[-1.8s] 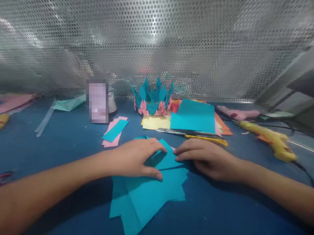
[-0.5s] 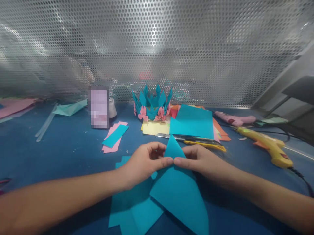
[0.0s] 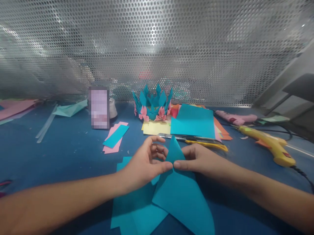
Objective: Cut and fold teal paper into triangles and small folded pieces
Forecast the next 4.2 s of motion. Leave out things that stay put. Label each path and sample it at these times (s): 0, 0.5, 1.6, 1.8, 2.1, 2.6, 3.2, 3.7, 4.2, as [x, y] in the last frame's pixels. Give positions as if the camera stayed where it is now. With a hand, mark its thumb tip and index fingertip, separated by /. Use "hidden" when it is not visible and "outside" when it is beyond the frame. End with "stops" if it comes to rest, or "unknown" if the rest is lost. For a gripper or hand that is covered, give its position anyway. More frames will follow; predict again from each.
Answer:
left hand: [174, 166]/[165, 144] [171, 162]/[162, 155] [171, 165]/[176, 163] [171, 168]/[178, 162] [170, 168]/[179, 158] [169, 165]/[179, 156] [170, 169]/[180, 160] [169, 171]/[182, 163] [168, 162]/[177, 149]
right hand: [174, 169]/[175, 173] [173, 156]/[178, 164] [174, 149]/[183, 158] [175, 148]/[182, 157] [175, 148]/[177, 153] [173, 145]/[179, 152] [175, 144]/[179, 150] [178, 144]/[182, 150] [175, 144]/[179, 149]

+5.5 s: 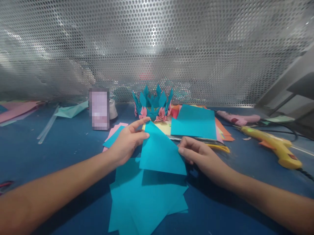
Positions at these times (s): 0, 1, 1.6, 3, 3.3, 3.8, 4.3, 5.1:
teal paper sheet folded into a triangle: [160, 153] [162, 168] [164, 167] [162, 162] [163, 162] [165, 160] stops
left hand: [151, 135]/[150, 119] [153, 134]/[156, 132] [149, 144]/[157, 146] [163, 157]/[162, 155] [158, 161]/[163, 152] [163, 160]/[162, 153] [159, 158]/[162, 155] [158, 157]/[160, 159]
right hand: [177, 149]/[184, 155] [181, 165]/[168, 166] [185, 173]/[165, 170] [173, 158]/[173, 161] [173, 158]/[174, 160] [173, 157]/[173, 159] stops

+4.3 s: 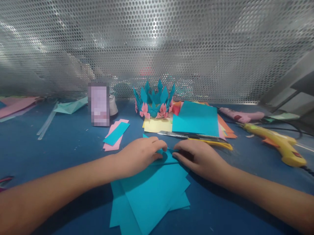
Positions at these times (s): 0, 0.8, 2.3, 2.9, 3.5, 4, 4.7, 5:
yellow utility knife: [198, 139] [198, 139] [198, 139] [198, 139] [198, 139] [198, 139] [198, 139] [184, 136]
left hand: [161, 155]/[164, 153] [160, 154]/[161, 156] [159, 155]/[162, 157] [160, 155]/[162, 158] [161, 158]/[163, 157] [163, 159]/[166, 165] [153, 161]/[158, 169] [165, 166]/[166, 159]
right hand: [176, 153]/[176, 156] [176, 152]/[176, 154] [181, 170]/[157, 165] [177, 174]/[148, 169] [177, 163]/[161, 164] [184, 162]/[169, 168] [196, 151]/[195, 162] [186, 137]/[184, 137]

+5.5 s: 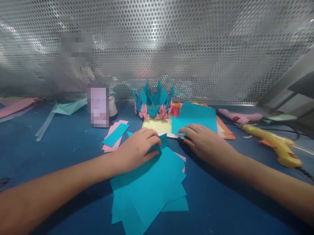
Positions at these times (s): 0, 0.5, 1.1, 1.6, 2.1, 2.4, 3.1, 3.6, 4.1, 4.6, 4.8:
teal paper sheet folded into a triangle: [161, 140] [152, 143] [163, 141] [161, 145] [160, 147] [160, 148] [160, 148] [159, 149] [159, 149] [159, 148] [156, 148]
yellow utility knife: [184, 138] [184, 137] [184, 142] [182, 147] [183, 150] [183, 153] [184, 151] [182, 153] stops
left hand: [159, 152]/[159, 148] [156, 156]/[163, 158] [155, 149]/[157, 148] [155, 149]/[157, 148] [153, 149]/[160, 148] [152, 150]/[159, 149] [148, 150]/[159, 149] [149, 154]/[158, 149] [148, 149]/[160, 148] [144, 150]/[159, 150] [143, 150]/[159, 145]
right hand: [184, 139]/[179, 135] [185, 138]/[178, 133] [187, 140]/[173, 138] [187, 144]/[171, 145] [187, 147]/[173, 149] [190, 151]/[173, 152] [193, 151]/[176, 148] [184, 153]/[169, 152] [187, 156]/[173, 157] [191, 156]/[174, 157] [190, 150]/[175, 153]

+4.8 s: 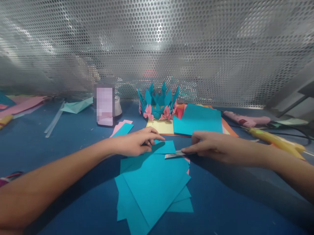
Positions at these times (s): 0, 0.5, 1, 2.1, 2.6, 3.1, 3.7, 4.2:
yellow utility knife: [188, 153] [188, 151] [183, 156] [180, 156] [177, 157] [177, 157] [174, 157] [174, 154]
left hand: [150, 149]/[166, 145] [147, 153]/[149, 150] [145, 151]/[155, 147] [143, 150]/[155, 146] [142, 150]/[155, 146] [141, 148]/[154, 147] stops
right hand: [197, 151]/[182, 153] [191, 152]/[176, 150] [184, 159]/[172, 156] [180, 159]/[170, 156] [176, 160]/[168, 158] [171, 160]/[176, 162] [167, 156]/[176, 162] [179, 153]/[168, 155]

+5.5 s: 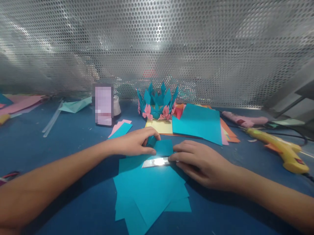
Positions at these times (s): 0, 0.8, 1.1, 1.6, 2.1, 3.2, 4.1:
teal paper sheet folded into a triangle: [161, 146] [168, 156] [172, 157] [173, 158] [183, 125] stops
yellow utility knife: [174, 161] [163, 163] [163, 163] [163, 163] [163, 163] [185, 140] [191, 140]
small teal paper strip: hidden hidden hidden [163, 143] [140, 130] [123, 133] [123, 133]
flat teal paper sheet: [152, 181] [152, 181] [152, 181] [152, 181] [152, 181] [153, 179] [151, 163]
left hand: [156, 153]/[160, 142] [165, 147]/[169, 148] [167, 150]/[169, 151] [171, 157]/[176, 159] [134, 129]/[135, 133] [162, 159]/[147, 148] [156, 149]/[159, 143]
right hand: [180, 162]/[170, 163] [179, 155]/[173, 153] [185, 153]/[179, 155] [189, 158]/[179, 172] [192, 132]/[185, 128] [185, 147]/[177, 143] [185, 150]/[178, 142]

